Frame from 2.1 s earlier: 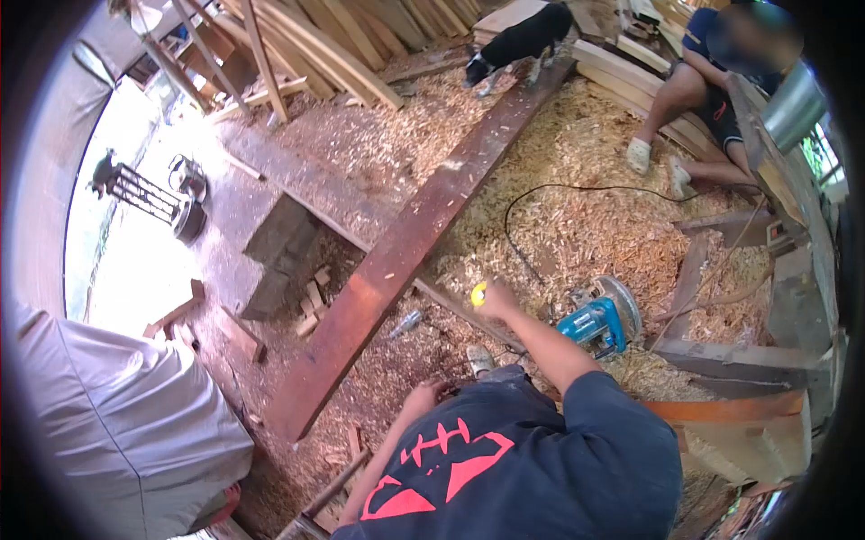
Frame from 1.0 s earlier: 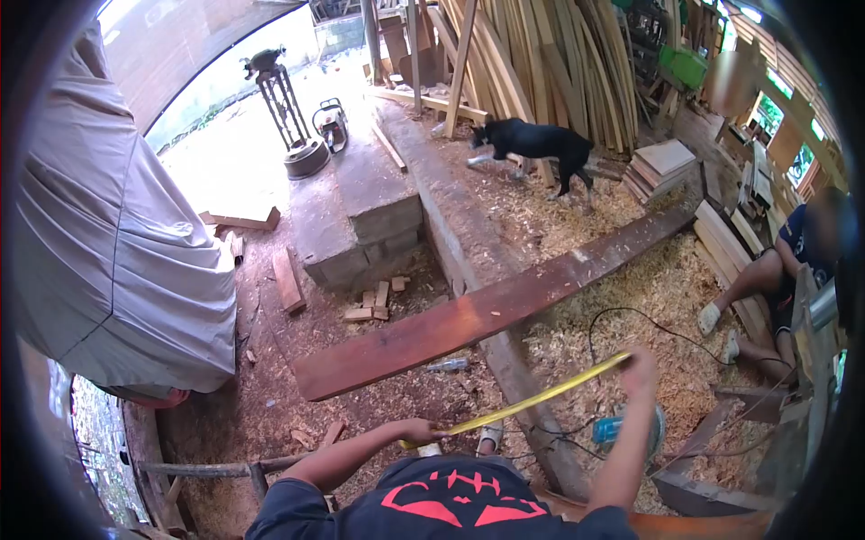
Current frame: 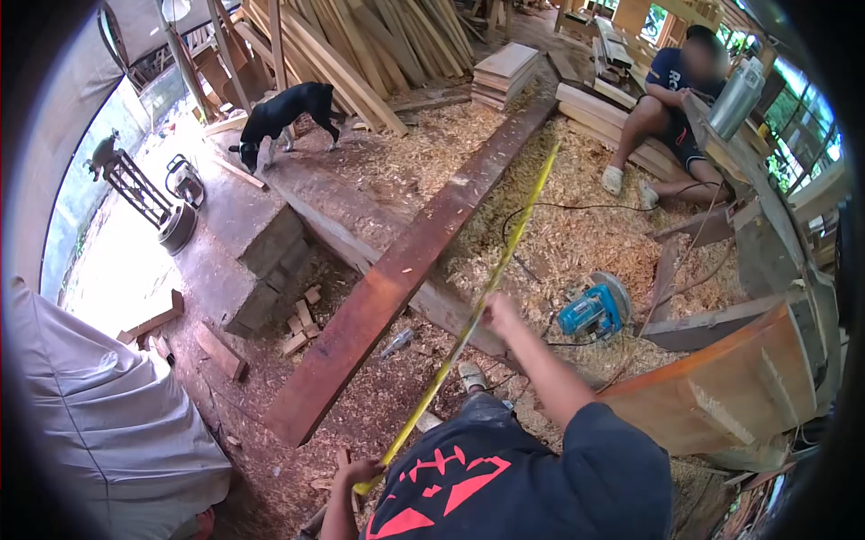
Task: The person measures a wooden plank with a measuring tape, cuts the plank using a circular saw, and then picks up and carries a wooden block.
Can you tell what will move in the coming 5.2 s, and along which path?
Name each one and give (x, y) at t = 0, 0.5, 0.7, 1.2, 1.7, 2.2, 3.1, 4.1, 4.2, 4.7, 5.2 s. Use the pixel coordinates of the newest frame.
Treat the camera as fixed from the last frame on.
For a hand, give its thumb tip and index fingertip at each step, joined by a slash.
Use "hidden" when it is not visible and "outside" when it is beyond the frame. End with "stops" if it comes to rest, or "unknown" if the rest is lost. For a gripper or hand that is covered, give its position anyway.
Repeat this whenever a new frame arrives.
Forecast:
yellow tape measure: (362, 483) (360, 491) (371, 455) (343, 475) (363, 380) (361, 360) (246, 449) (256, 446) (256, 444) (262, 440) (264, 436)
left hand: (383, 468)/(381, 468) (373, 473)/(369, 471) (384, 433)/(377, 439) (361, 464)/(354, 467) (373, 372)/(360, 384) (366, 359)/(352, 368) (256, 444)/(248, 448) (266, 443)/(259, 447) (267, 444)/(259, 446) (270, 438)/(265, 441) (270, 433)/(267, 436)
right hand: (485, 296)/(482, 301) (433, 341)/(432, 348) (418, 361)/(417, 370) (488, 222)/(485, 229) (483, 199)/(479, 206) (443, 243)/(441, 257) (428, 389)/(432, 394) (434, 392)/(440, 400) (434, 397)/(440, 406) (425, 401)/(428, 405) (416, 401)/(421, 407)

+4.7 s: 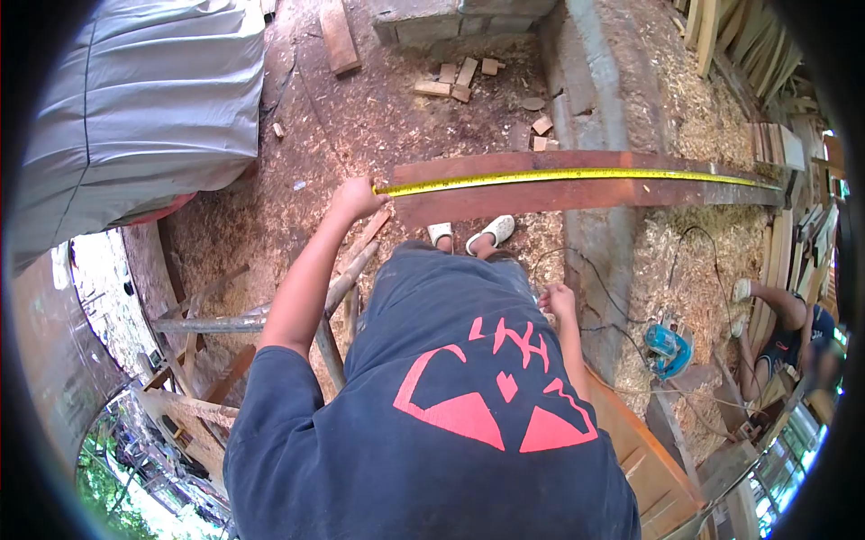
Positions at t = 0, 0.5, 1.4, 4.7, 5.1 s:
yellow tape measure: (370, 192) (378, 190) (380, 216) (529, 234) (584, 213)
left hand: (387, 199)/(370, 193) (393, 195)/(380, 190) (415, 201)/(397, 195) (442, 236)/(433, 247) (581, 195)/(565, 202)
right hand: (549, 284)/(545, 288) (547, 281)/(543, 287) (621, 225)/(611, 227) (671, 181)/(665, 179) (686, 183)/(684, 179)

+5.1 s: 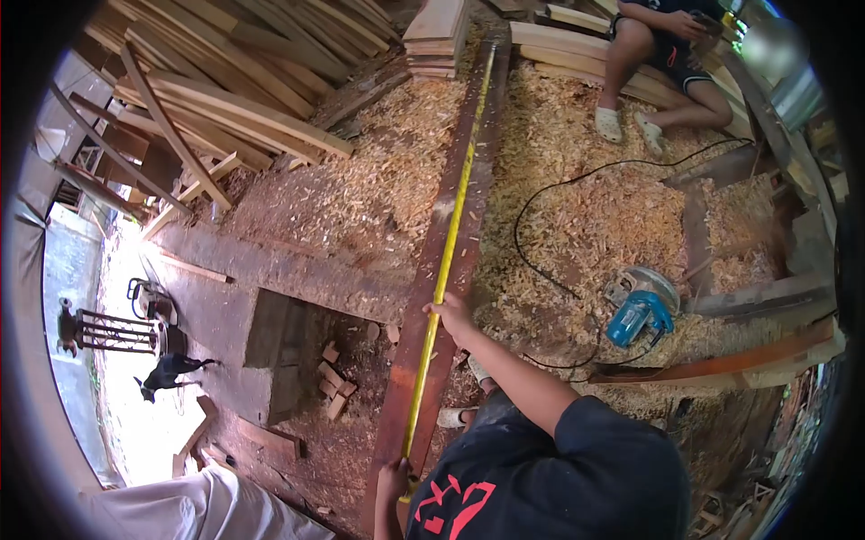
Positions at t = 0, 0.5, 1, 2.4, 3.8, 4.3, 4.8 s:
yellow tape measure: (404, 491) (421, 406) (429, 382) (414, 410) (390, 536) outside outside
left hand: (404, 460)/(409, 468) (412, 373)/(415, 383) (421, 350)/(423, 360) (406, 381)/(397, 386) (380, 517)/(370, 526) (365, 530)/(357, 534) (361, 535)/(362, 537)
right hand: (432, 305)/(429, 301) (473, 330)/(464, 330) (500, 314)/(493, 314) (504, 324)/(507, 333) (463, 362)/(476, 371) (451, 381)/(465, 388) (448, 391)/(465, 395)

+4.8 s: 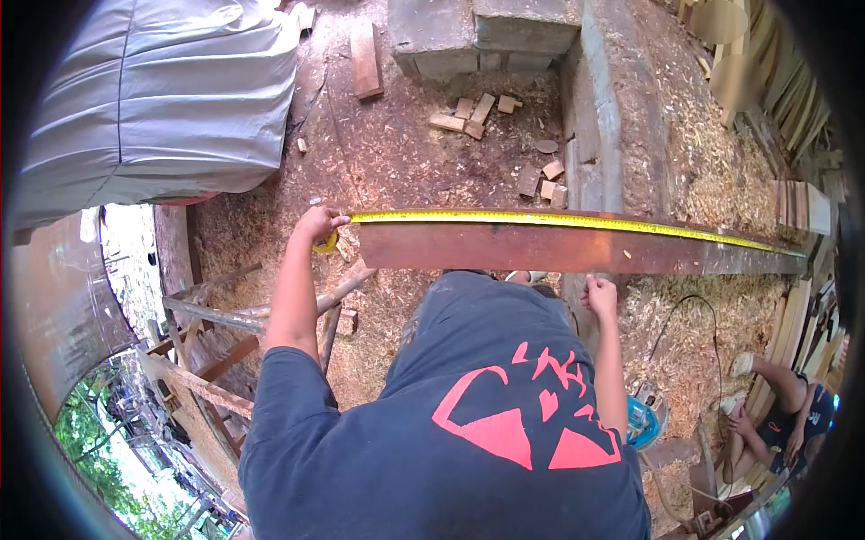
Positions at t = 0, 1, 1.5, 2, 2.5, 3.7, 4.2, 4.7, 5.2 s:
yellow tape measure: (326, 242) (471, 259) (466, 262) (447, 257) (444, 257) (437, 261) (440, 261) (454, 262) (454, 265)
blue circular saw: (641, 420) (641, 420) (640, 418) (618, 417) (622, 414) (709, 305) stops
left hand: (348, 220)/(339, 220) (501, 236)/(474, 228) (498, 239)/(464, 237) (483, 235)/(452, 238) (473, 235)/(448, 240) (466, 236)/(441, 243) (471, 238)/(444, 244) (483, 239)/(458, 243) (487, 239)/(460, 243)
right hand: (589, 275)/(586, 292) (592, 331)/(588, 331) (661, 420)/(671, 425) (631, 437)/(636, 434) (638, 426)/(643, 422) (748, 315)/(737, 323) stops

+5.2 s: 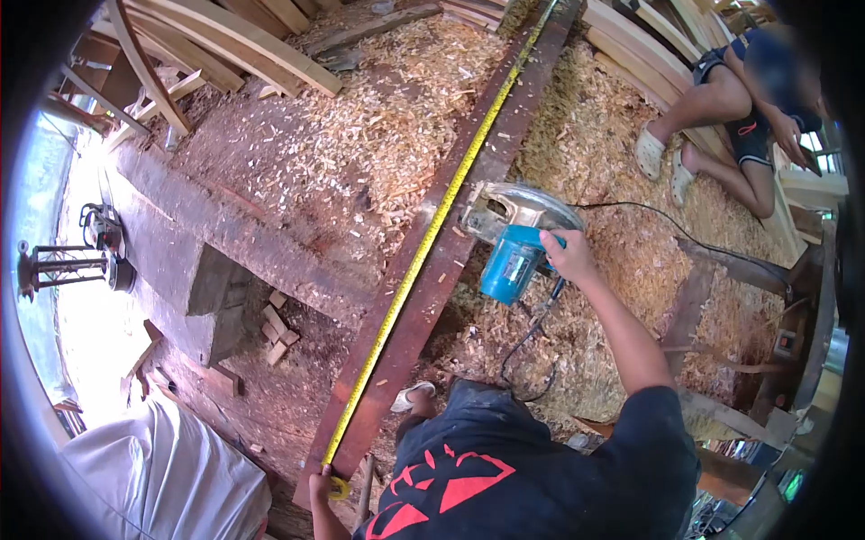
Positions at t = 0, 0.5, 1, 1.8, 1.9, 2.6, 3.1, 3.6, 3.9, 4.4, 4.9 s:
yellow tape measure: (338, 489) (336, 482) (338, 449) (379, 450) (376, 443) (489, 410) (651, 364) hidden hidden hidden hidden
blue circular saw: (520, 243) (524, 248) (523, 251) (523, 251) (529, 252) (529, 257) (545, 241) (530, 302) (521, 321) (526, 251) (514, 257)
long reddish-brown wooden plank: (432, 250) (432, 250) (432, 250) (432, 250) (432, 250) (432, 250) (432, 250) (432, 250) (432, 250) (432, 250) (418, 278)
left hand: (329, 464)/(327, 476) (337, 460)/(332, 461) (346, 421)/(346, 430) (380, 425)/(378, 432) (373, 414)/(375, 422) (509, 392)/(494, 397) (681, 365)/(670, 347) unknown
right hand: (543, 235)/(546, 244) (548, 239)/(547, 245) (545, 237)/(545, 251) (540, 237)/(542, 250) (542, 238)/(540, 249) (544, 244)/(540, 254) (549, 251)/(550, 247) (562, 250)/(563, 248) (559, 254)/(560, 256) (543, 243)/(542, 250) (542, 240)/(539, 260)

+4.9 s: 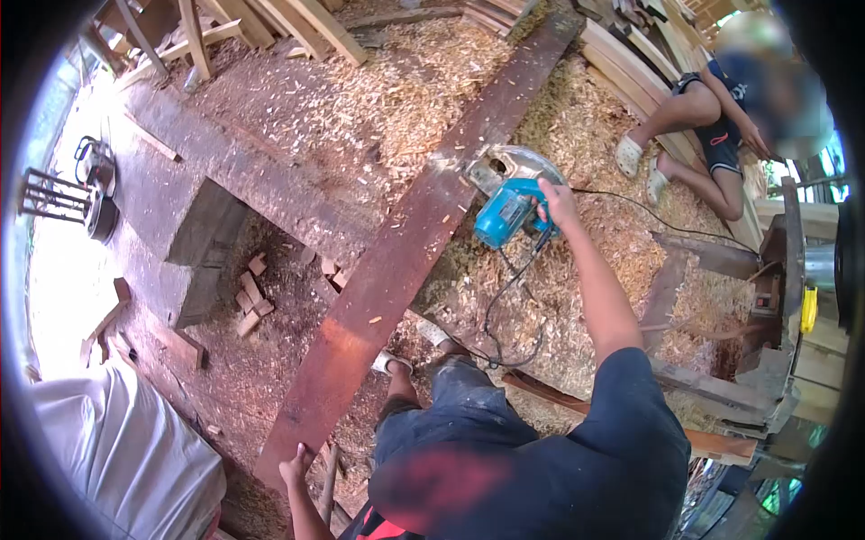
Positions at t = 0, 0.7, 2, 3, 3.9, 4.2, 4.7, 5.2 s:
blue circular saw: (516, 197) (514, 197) (508, 187) (496, 180) (483, 170) (480, 167) stops
long reddish-brown wooden plank: (414, 236) (418, 242) (419, 245) (419, 244) (415, 253) (414, 252) (410, 252) (407, 255)
left hand: (302, 445)/(296, 460) (306, 442)/(300, 453) (305, 441)/(299, 452) (305, 438)/(302, 443) (307, 439)/(303, 453) (308, 442)/(304, 457) stops
right hand: (542, 181)/(537, 203) (544, 179)/(543, 200) (538, 177)/(537, 195) (525, 170)/(526, 185) (512, 160)/(513, 176) (508, 156)/(510, 172) (502, 153)/(505, 169) (502, 151)/(504, 169)

